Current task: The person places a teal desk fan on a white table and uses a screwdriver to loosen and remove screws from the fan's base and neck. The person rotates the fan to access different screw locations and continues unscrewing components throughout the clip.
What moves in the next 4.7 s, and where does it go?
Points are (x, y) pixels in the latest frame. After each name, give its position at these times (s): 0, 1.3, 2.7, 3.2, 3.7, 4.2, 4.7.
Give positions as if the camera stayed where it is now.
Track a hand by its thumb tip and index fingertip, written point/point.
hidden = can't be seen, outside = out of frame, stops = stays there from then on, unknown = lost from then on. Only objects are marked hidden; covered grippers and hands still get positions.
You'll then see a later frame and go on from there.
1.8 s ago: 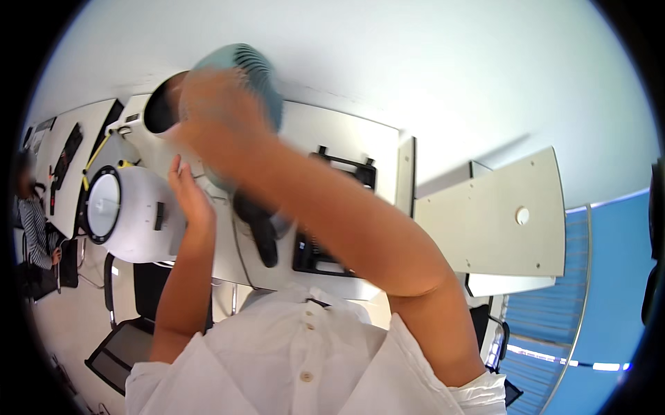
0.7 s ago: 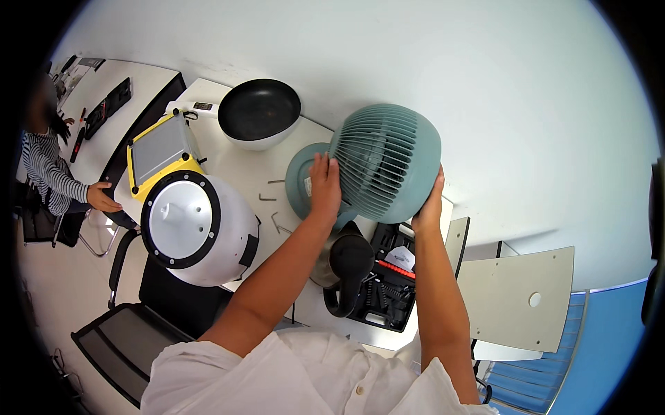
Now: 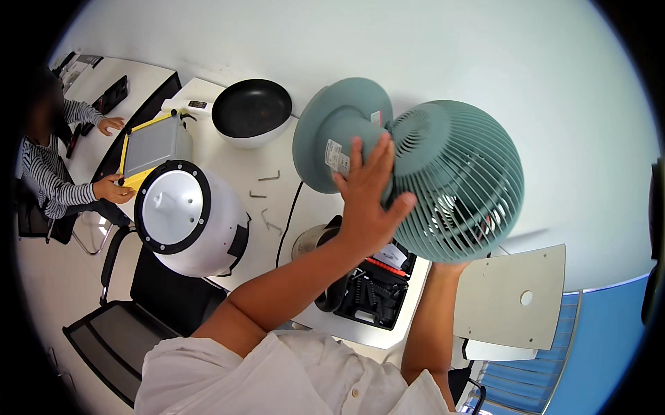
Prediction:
teal desk fan: (421, 171) outside (523, 345) (530, 320) (533, 313) stops
left hand: (419, 199)/(389, 144) outside (514, 345)/(512, 329) (516, 330)/(511, 319) (480, 364)/(480, 361) (411, 399)/(400, 400) (412, 386)/(400, 387)
right hand: (485, 225)/(477, 200) outside (543, 360)/(538, 352) (548, 326)/(547, 318) (508, 368)/(508, 367) (480, 381)/(479, 380) (481, 373)/(480, 372)

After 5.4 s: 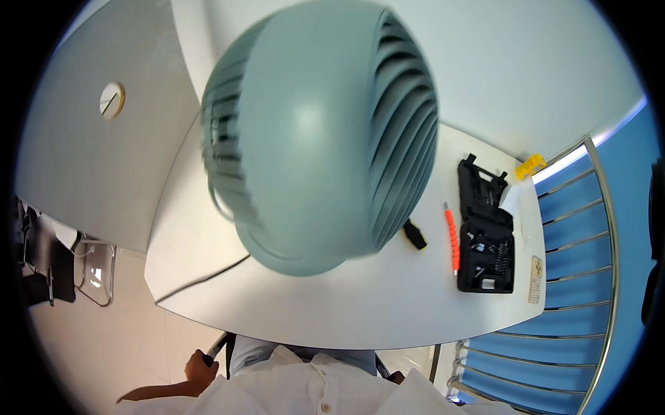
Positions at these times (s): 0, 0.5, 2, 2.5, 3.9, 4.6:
teal desk fan: (317, 145) (317, 145) (282, 154) (297, 174) (315, 184) (283, 177)
black and yellow screwdriver: (408, 227) (408, 227) (408, 227) (411, 221) (435, 226) (404, 217)
black office chair: (303, 368) outside (303, 348) stops
left hand: (216, 364)/(203, 360) (219, 354)/(204, 344) (271, 255)/(208, 204) (207, 181)/(163, 101) (349, 129)/(358, 23) (204, 207)/(186, 171)
right hand: (379, 366)/(390, 359) (377, 371)/(395, 352) (360, 193)/(371, 173) (407, 217)/(413, 209) (413, 213)/(415, 196) (400, 217)/(409, 194)

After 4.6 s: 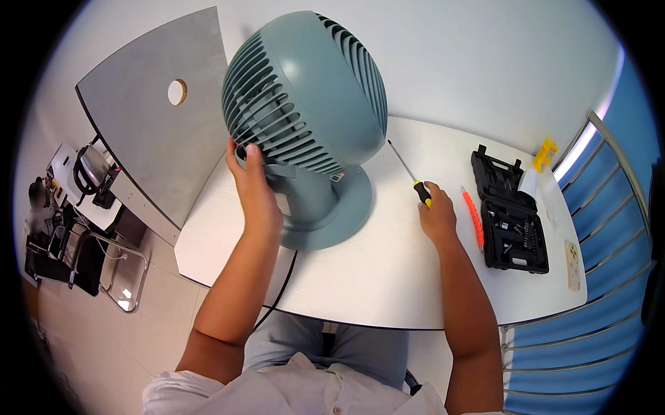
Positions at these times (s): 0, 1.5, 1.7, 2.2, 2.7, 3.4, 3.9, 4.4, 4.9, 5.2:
teal desk fan: (306, 124) (318, 116) (321, 116) (320, 115) stops
black and yellow screwdriver: (418, 185) (418, 184) (427, 178) (427, 175) (456, 175) (331, 208) (299, 191) (289, 181) (271, 186) (261, 186)
left hand: (245, 143)/(234, 135) (248, 97)/(268, 92) (245, 105)/(262, 97) (248, 148)/(261, 139) (265, 157)/(239, 128) unknown
right hand: (422, 206)/(428, 185) (423, 204)/(427, 187) (428, 198)/(435, 181) (430, 198)/(437, 182) (485, 181)/(498, 170) (379, 320)/(448, 270) (340, 268)/(377, 257) (345, 251)/(343, 236) (325, 274)/(343, 212) (342, 253)/(332, 197)

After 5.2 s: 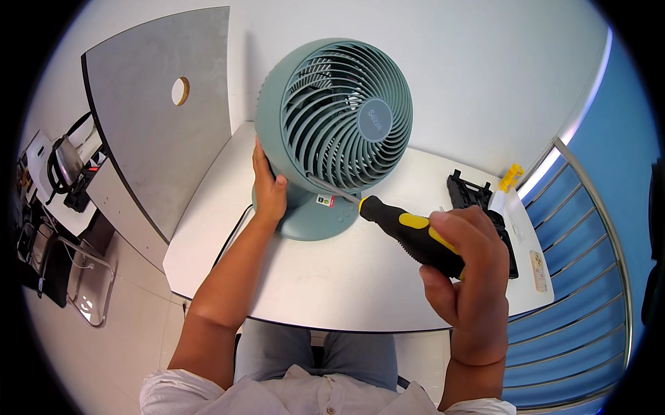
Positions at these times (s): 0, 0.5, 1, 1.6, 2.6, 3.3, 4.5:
black and yellow screwdriver: (371, 209) (373, 214) (373, 214) (374, 210) (369, 214) (393, 213) (392, 193)
right hand: (412, 261)/(429, 220) (410, 265)/(423, 235) (414, 265)/(442, 236) (408, 270)/(451, 221) (425, 302)/(473, 259) (478, 277)/(510, 233) (515, 260)/(502, 202)

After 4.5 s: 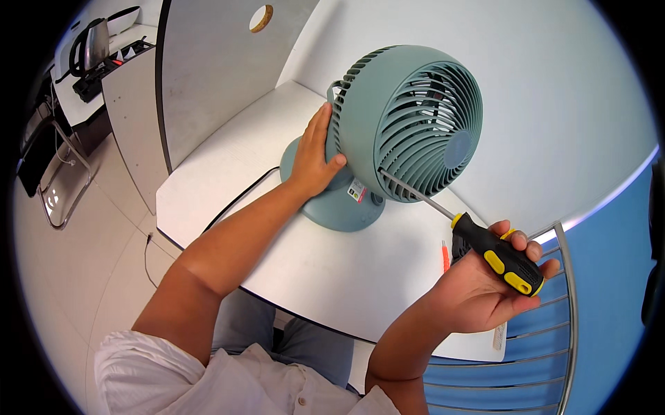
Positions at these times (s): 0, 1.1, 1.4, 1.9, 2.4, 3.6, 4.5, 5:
black and yellow screwdriver: (463, 225) (498, 239) (522, 243) (507, 250) (510, 243) (507, 243) (511, 239) (514, 242)
left hand: (348, 158)/(326, 104) (339, 154)/(325, 102) (331, 147)/(318, 107) unknown
right hand: (538, 314)/(548, 269) (515, 344)/(536, 273) (543, 308)/(542, 278) (527, 346)/(540, 281) (525, 312)/(523, 271) (499, 281)/(534, 273) (517, 321)/(548, 234) (502, 317)/(527, 263)

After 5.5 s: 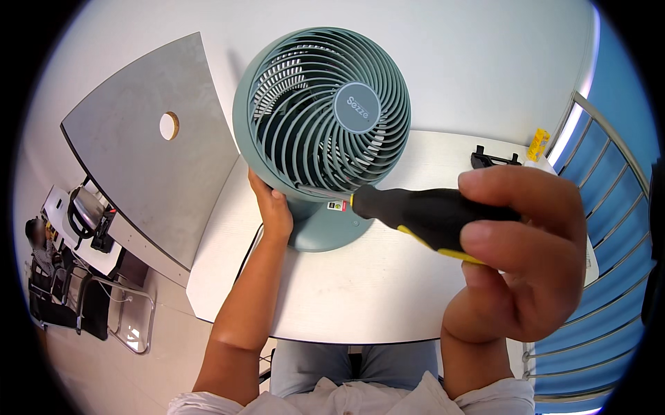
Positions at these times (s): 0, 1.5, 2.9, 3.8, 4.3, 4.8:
black and yellow screwdriver: (368, 201) (354, 236) (364, 219) (358, 213) (357, 207) (368, 209)
right hand: (443, 291)/(468, 220) (402, 296)/(409, 299) (428, 308)/(441, 288) (419, 308)/(424, 290) (414, 283)/(456, 262) (422, 290)/(468, 295)

